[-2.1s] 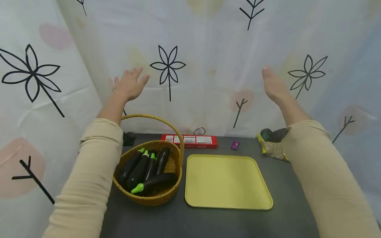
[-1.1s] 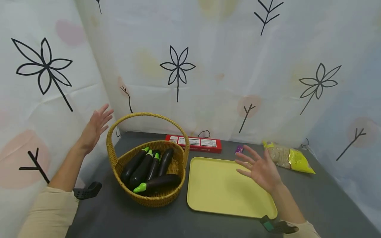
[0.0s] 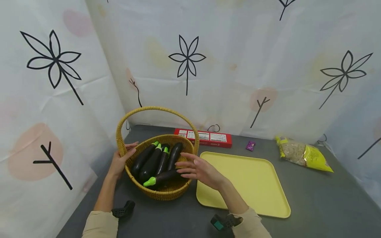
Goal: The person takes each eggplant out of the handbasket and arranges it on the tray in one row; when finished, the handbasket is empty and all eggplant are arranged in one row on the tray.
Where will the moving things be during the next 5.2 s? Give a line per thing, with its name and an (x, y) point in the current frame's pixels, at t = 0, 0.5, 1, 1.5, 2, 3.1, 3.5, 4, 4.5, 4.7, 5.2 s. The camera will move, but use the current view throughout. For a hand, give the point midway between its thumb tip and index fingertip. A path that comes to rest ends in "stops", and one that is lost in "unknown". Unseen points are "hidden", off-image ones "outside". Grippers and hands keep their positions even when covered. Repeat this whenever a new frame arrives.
dark eggplant with green stem: (166, 177) (166, 177) (163, 177) (163, 176) (164, 164) (210, 152) (213, 158) (209, 168) (204, 170) stops
right hand: (184, 158) (165, 161) (162, 176) (163, 178) (163, 162) (212, 146) (215, 152) (208, 161) (206, 163) stops

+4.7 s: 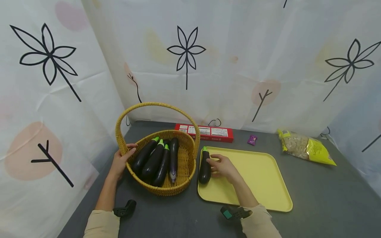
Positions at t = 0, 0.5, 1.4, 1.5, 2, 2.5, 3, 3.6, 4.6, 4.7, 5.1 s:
right hand: (208, 159) (206, 161) (214, 154) (216, 152) (217, 147) (181, 152) (176, 143) (180, 139) (169, 148) (167, 149) (165, 153)

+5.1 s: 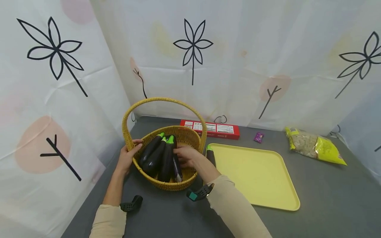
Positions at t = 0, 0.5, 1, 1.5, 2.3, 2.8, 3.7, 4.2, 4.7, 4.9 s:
long slender purple eggplant: (176, 161) (176, 156) (182, 151) (176, 152) (196, 153) (216, 163) (225, 164) (221, 166) stops
right hand: (170, 150) (176, 142) (174, 139) (171, 141) (193, 140) (214, 150) (226, 152) (221, 153) stops

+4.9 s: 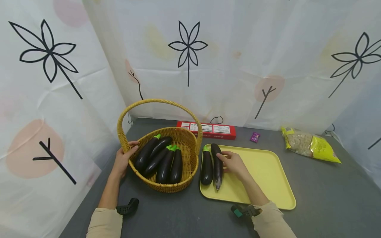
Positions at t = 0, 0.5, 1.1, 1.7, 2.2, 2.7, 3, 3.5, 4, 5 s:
right hand: (218, 155) (217, 155) (216, 152) (218, 153) (222, 151) (231, 149) (234, 142) (212, 145) (182, 149) (178, 142)

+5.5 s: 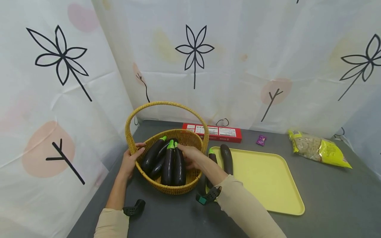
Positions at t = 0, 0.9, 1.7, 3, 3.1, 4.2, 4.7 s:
dark eggplant with green stem: (180, 165) (178, 161) (200, 173) (243, 164) (242, 165) (234, 171) (235, 171)
right hand: (177, 149) (178, 143) (198, 153) (244, 151) (243, 152) (231, 157) (234, 157)

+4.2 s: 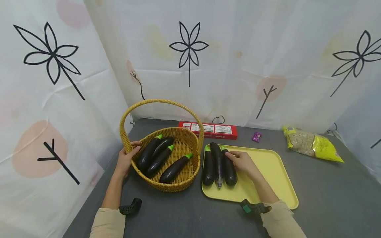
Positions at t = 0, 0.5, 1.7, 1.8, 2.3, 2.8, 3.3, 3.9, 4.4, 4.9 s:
dark eggplant with green stem: (175, 169) (175, 169) (175, 169) (175, 169) (175, 169) (175, 169) (175, 169) (168, 167) stops
right hand: (226, 154) (230, 154) (224, 150) (220, 152) (198, 150) (180, 146) (172, 146) (176, 145) (169, 154) (169, 156)

